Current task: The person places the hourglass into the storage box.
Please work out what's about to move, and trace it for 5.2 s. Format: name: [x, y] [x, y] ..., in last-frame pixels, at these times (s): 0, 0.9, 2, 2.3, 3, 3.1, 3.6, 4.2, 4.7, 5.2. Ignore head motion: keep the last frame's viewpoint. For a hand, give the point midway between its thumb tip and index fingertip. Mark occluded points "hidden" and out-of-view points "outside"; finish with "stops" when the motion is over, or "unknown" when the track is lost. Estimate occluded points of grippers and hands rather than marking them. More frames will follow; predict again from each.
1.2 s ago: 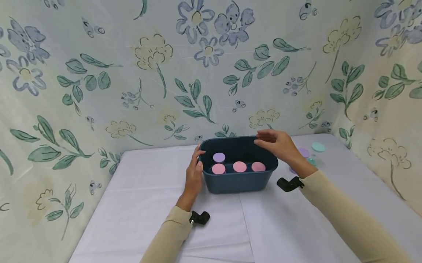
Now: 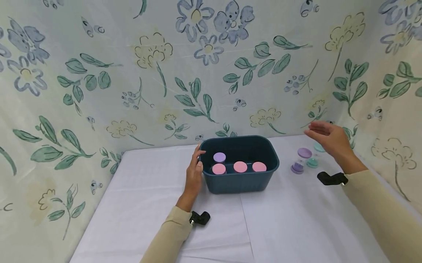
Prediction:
teal hourglass: [316, 156] [316, 156] [316, 154] [316, 153] [318, 152] [318, 151] [319, 143] [319, 138] [321, 134] [312, 128]
right hand: [314, 127] [326, 138] [325, 148] [325, 147] [326, 145] [326, 144] [327, 136] [326, 130] [328, 126] [319, 120]

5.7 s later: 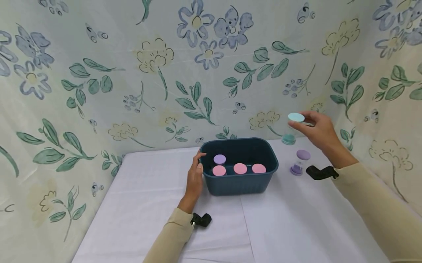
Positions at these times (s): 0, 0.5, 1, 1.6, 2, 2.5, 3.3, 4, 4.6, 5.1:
teal hourglass: [292, 129] [279, 131] [264, 136] [251, 141] [245, 145] [240, 148] [238, 153] [238, 156] stops
right hand: [298, 120] [283, 121] [267, 126] [253, 132] [247, 137] [241, 141] [240, 147] [240, 155] stops

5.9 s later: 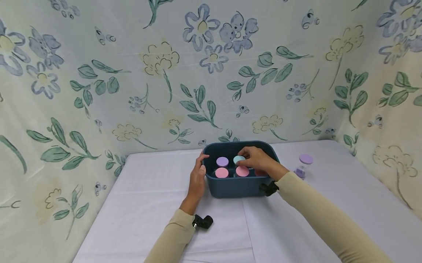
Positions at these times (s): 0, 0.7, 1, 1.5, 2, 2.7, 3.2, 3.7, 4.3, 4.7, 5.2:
right hand: [242, 160] [241, 160] [242, 159] [242, 158] [244, 154] [258, 144] [280, 138] [292, 140] [302, 146] [308, 149] [311, 153]

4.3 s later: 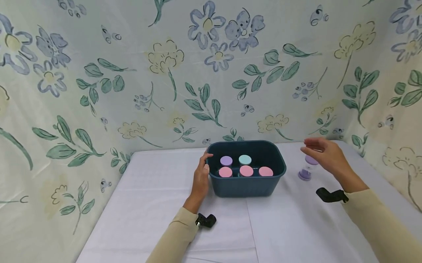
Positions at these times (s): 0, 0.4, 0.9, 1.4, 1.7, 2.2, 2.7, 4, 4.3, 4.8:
purple hourglass: [308, 167] [308, 167] [308, 167] [310, 166] [310, 167] [310, 168] [310, 168] [306, 152] [303, 148] [298, 140]
right hand: [308, 144] [314, 148] [317, 152] [316, 158] [315, 161] [315, 161] [315, 161] [312, 144] [308, 138] [300, 131]

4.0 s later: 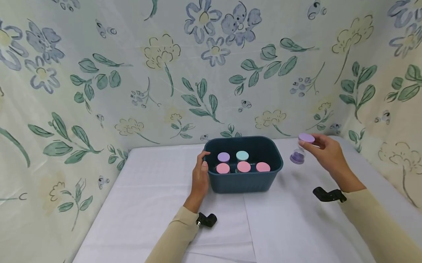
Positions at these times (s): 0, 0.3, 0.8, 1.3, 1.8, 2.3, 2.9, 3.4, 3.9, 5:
purple hourglass: [302, 148] [299, 144] [293, 136] [280, 134] [271, 135] [264, 138] [262, 143] [260, 148] [258, 151] [257, 154]
right hand: [309, 140] [305, 134] [297, 127] [285, 124] [274, 126] [267, 128] [265, 135] [264, 140] [262, 144] [261, 150]

